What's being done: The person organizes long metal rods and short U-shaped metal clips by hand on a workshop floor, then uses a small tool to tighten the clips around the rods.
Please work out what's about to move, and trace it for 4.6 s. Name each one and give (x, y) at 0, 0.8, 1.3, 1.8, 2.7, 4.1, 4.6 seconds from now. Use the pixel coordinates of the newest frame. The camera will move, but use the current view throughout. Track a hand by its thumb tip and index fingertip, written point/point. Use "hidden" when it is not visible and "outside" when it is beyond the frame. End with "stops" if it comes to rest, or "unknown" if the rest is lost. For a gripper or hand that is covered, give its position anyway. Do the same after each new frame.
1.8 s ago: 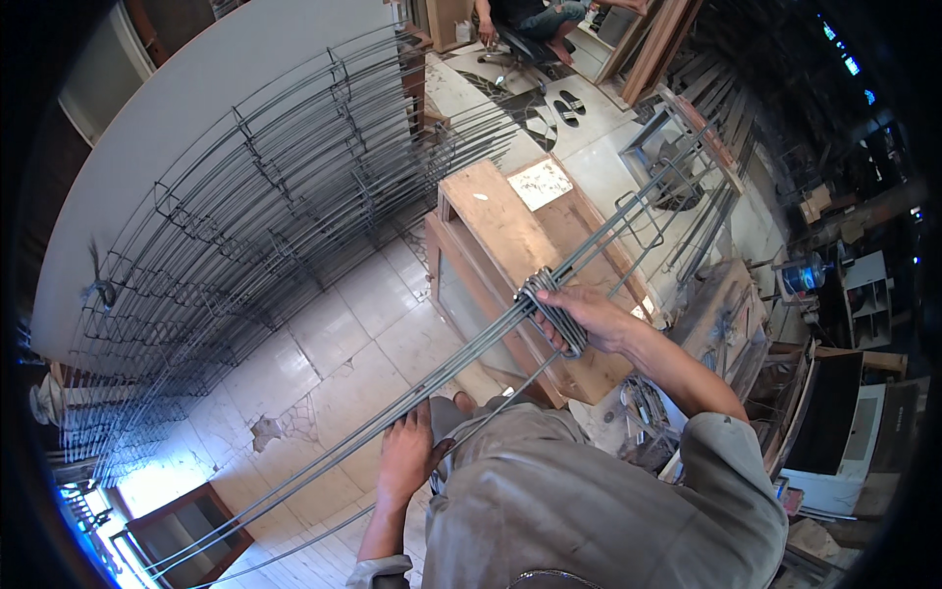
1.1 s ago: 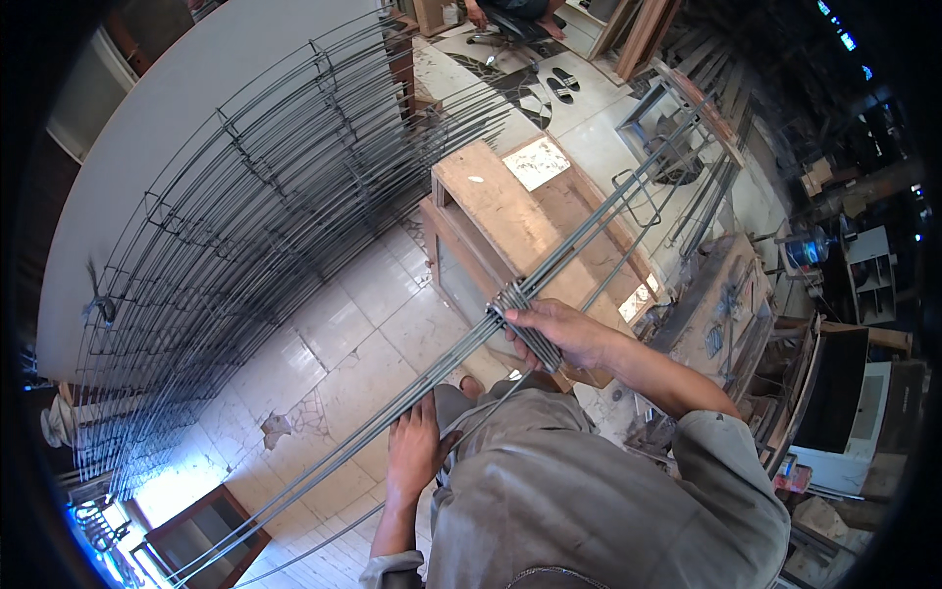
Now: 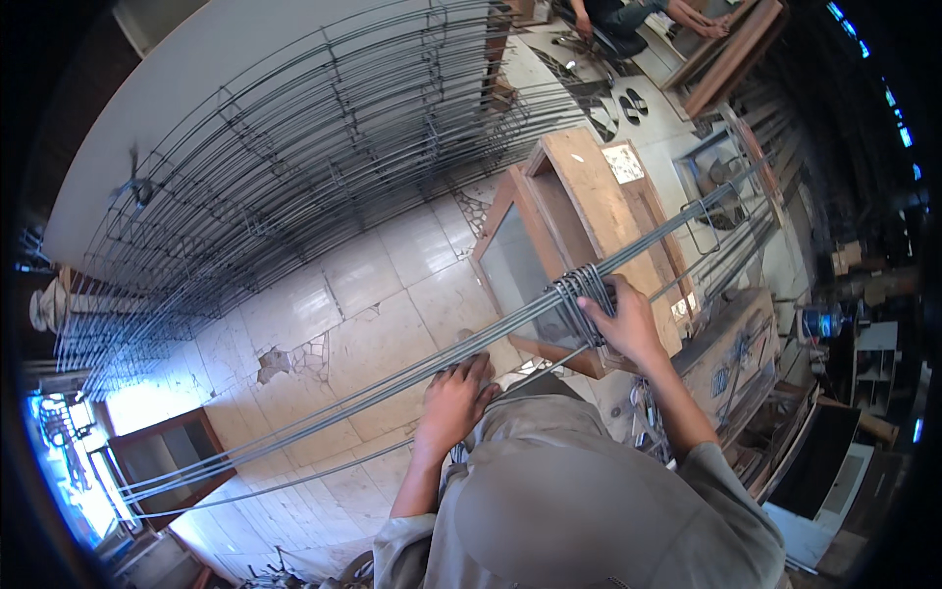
bunch of rectangular metal clips: (584, 302) (575, 287) (521, 328) (424, 380) (422, 377) (251, 461) (199, 481)
bundle of long hooked metal rods: (442, 361) (273, 436) stops
left hand: (493, 391)/(480, 354) (318, 500)/(301, 483) (206, 466)/(198, 450) (176, 448)/(173, 430) (176, 527)/(171, 514) (123, 504)/(120, 493) (129, 518)/(126, 508)
right hand: (584, 300)/(602, 284) (580, 297)/(604, 275) (539, 339)/(549, 312) (439, 402)/(444, 386) (435, 397)/(447, 379) (258, 476)/(258, 467) (205, 490)/(202, 487)

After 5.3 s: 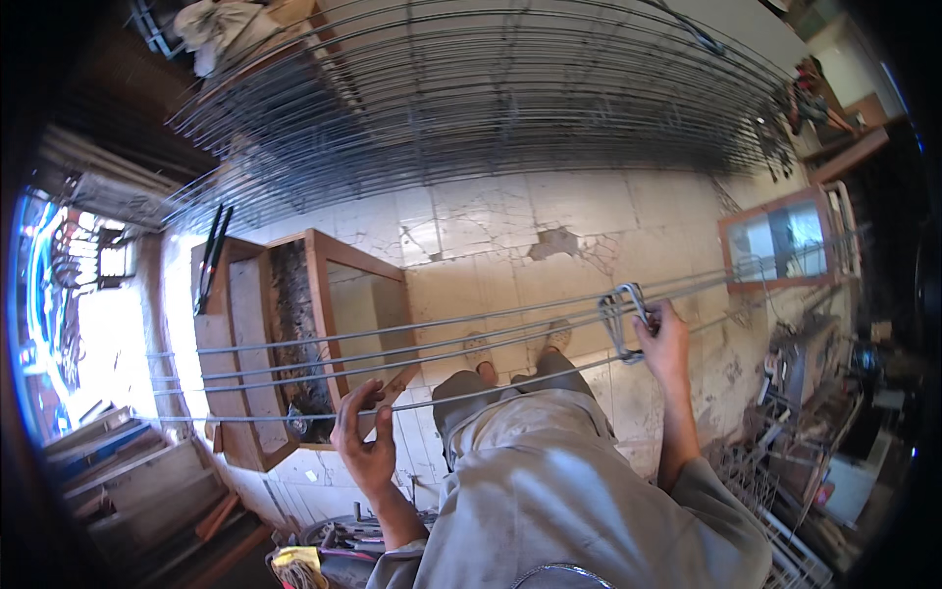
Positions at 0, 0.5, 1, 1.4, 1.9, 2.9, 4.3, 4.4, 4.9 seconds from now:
bunch of rectangular metal clips: (626, 320) (620, 314) (512, 327) (484, 334) (443, 336) (297, 362) (281, 370) (283, 367) (262, 366)
bundle of long hooked metal rods: (537, 322) (537, 322) (537, 322) (537, 322) (537, 322) (537, 322) (350, 350) (343, 350) (319, 353)
long hooked metal rod: (545, 377) (545, 377) (545, 377) (545, 377) (545, 377) (545, 377) (279, 418) (273, 418) (244, 419)
left hand: (391, 406)/(371, 386) (392, 424)/(372, 406) (420, 466)/(400, 450) (359, 488)/(341, 474) (230, 502)/(224, 493) (227, 487)/(216, 478) (150, 408)/(162, 391) (148, 410)/(160, 390) (140, 413)/(144, 375)
right hand: (641, 317)/(651, 311) (631, 317)/(642, 309) (518, 339)/(531, 328) (482, 337)/(494, 328) (443, 338)/(456, 332) (285, 370)/(297, 366) (282, 379)/(290, 378) (282, 376)/(291, 374) (255, 368)/(273, 369)

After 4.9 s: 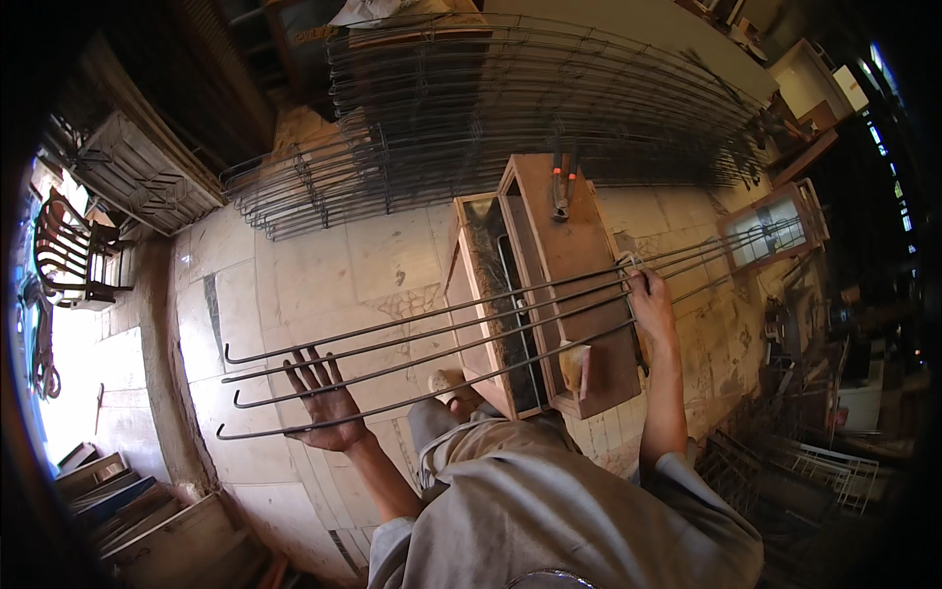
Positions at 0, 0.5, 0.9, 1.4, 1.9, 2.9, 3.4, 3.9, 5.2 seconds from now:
bunch of rectangular metal clips: (630, 274) (631, 273) (631, 274) (525, 312) (484, 334) (491, 333) stops
bundle of long hooked metal rods: (670, 259) (659, 264) (666, 260) (658, 266) (653, 271) (638, 272) stops
long hooked metal rod: (683, 297) (667, 300) (682, 288) (667, 296) (661, 306) (665, 327) (642, 339) (627, 339) (542, 345)
left hand: (275, 432)/(287, 361) (263, 421)/(277, 346) (258, 427)/(265, 350) (261, 426)/(264, 348) (270, 421)/(279, 349) (221, 466)/(222, 451) (237, 411)/(228, 396) (238, 418)/(231, 400) (254, 414)/(269, 411)
right hand: (637, 271)/(636, 278) (631, 273)/(627, 273) (636, 269)/(629, 282) (533, 301)/(526, 315) (490, 345)/(506, 314) (614, 428)/(613, 413) (512, 452)/(513, 437) (405, 474)/(414, 463) (352, 443)/(361, 435)

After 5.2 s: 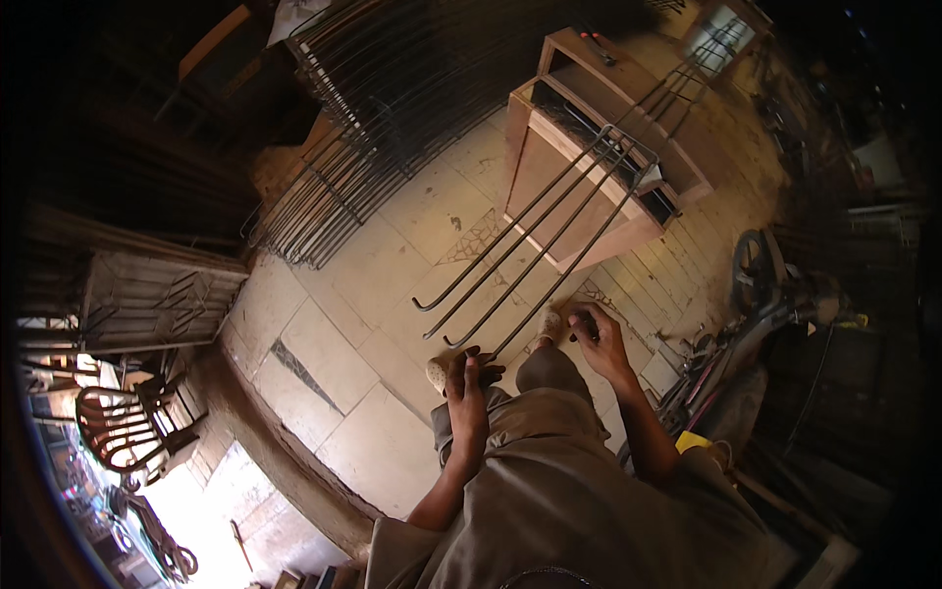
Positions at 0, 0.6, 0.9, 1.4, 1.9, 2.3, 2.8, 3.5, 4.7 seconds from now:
bundle of long hooked metal rods: (656, 100) (656, 100) (680, 84) (676, 81) (678, 80) (676, 77) (678, 83) (677, 81) (685, 76)
long hooked metal rod: (679, 124) (694, 108) (711, 82) (710, 79) (701, 74) (692, 67) (693, 72) (708, 91) (719, 94)
left hand: (468, 364)/(474, 357) (429, 316)/(431, 293) (441, 310)/(419, 314) (441, 318)/(419, 315) (437, 311)/(431, 307) (434, 312)/(433, 308) (507, 286)/(520, 258) (570, 292)/(589, 251) (569, 291)/(591, 250)
right hand: (572, 322)/(571, 313) (507, 338)/(504, 333) (515, 328)/(503, 336) (536, 335)/(521, 344) (518, 320)/(498, 319) (496, 325)/(508, 327) (489, 324)/(501, 331) (507, 341)/(519, 347) (505, 333)/(511, 337)

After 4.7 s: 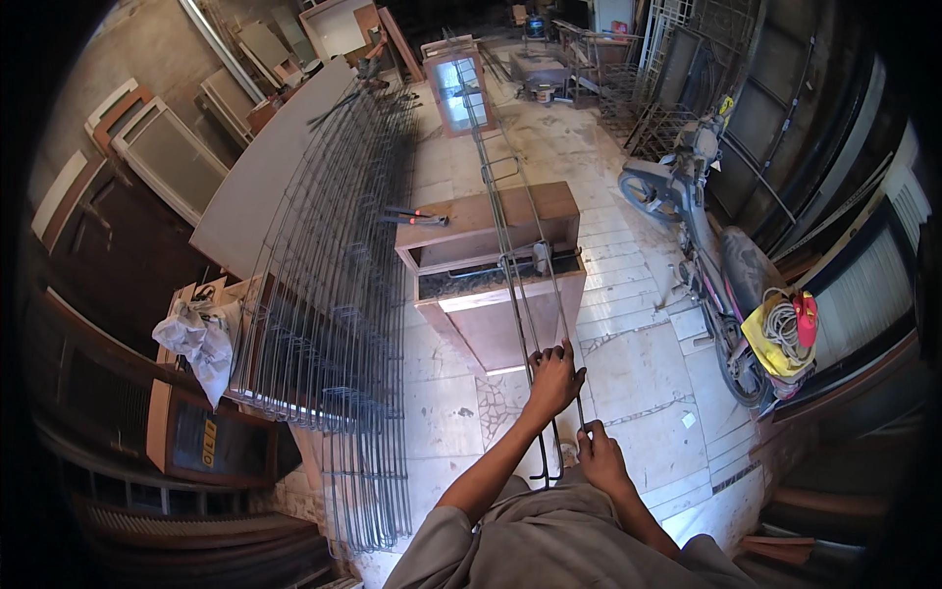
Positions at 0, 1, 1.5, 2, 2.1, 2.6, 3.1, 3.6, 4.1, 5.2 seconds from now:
bundle of long hooked metal rods: (489, 174) (506, 194) (530, 245) (519, 241) (515, 250) (512, 258) (514, 247) (537, 172) (435, 113) (435, 113)
long hooked metal rod: (523, 174) (536, 193) (536, 193) (547, 221) (546, 231) (546, 239) (544, 229) (547, 172) (452, 110) (452, 110)
left hand: (582, 373)/(565, 340) (565, 398)/(546, 369) (542, 488)/(525, 480) (546, 468)/(537, 467) (547, 469)/(538, 464) (546, 466)/(540, 455) (541, 467)/(539, 457) (532, 472)/(522, 457) (535, 405)/(500, 403) (581, 113)/(569, 114)
right hand: (579, 436)/(585, 433) (641, 405)/(646, 398) (656, 432)/(655, 417) (599, 460)/(596, 449) (604, 457)/(599, 445) (607, 452)/(615, 428) (603, 453)/(605, 436) (602, 456)/(590, 445) (666, 334)/(656, 336) (611, 116)/(612, 120)

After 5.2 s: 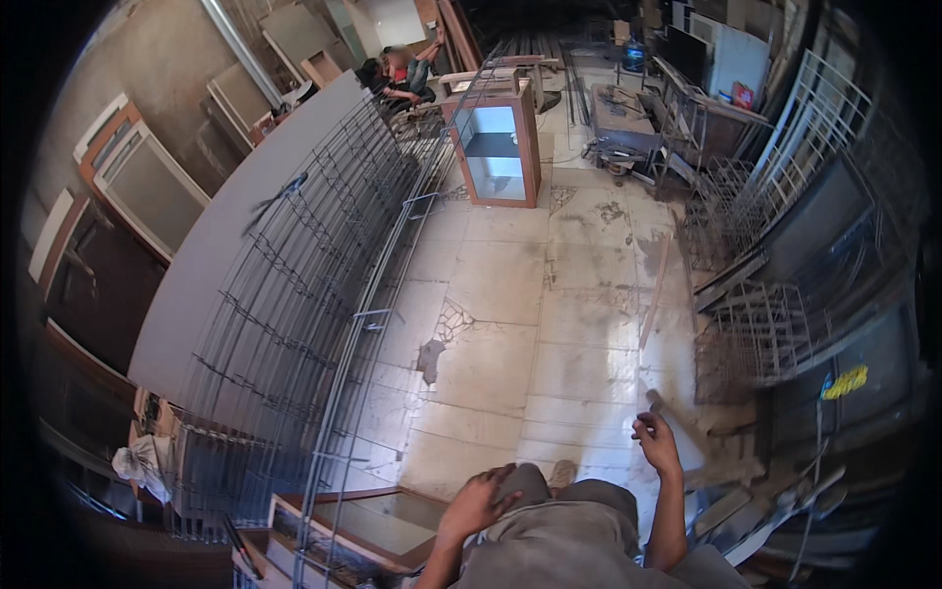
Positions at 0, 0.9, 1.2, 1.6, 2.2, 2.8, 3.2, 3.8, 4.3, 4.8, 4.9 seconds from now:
left hand: (520, 497)/(508, 468) (561, 167)/(554, 161) (564, 162)/(558, 163) (536, 117)/(526, 121) (513, 119)/(506, 125) (589, 143)/(593, 151) (574, 141)/(576, 150) (629, 190)/(635, 196) (609, 216)/(612, 227) (676, 288)/(671, 287) (661, 303)/(658, 302)
right hand: (634, 425)/(637, 421) (654, 324)/(656, 334) (636, 248)/(640, 255) (563, 116)/(566, 118) (510, 64)/(504, 64) (500, 69)/(493, 69) (499, 67)/(494, 68) (527, 122)/(523, 122) (511, 184)/(512, 184) (584, 325)/(578, 336) (586, 337)/(580, 350)

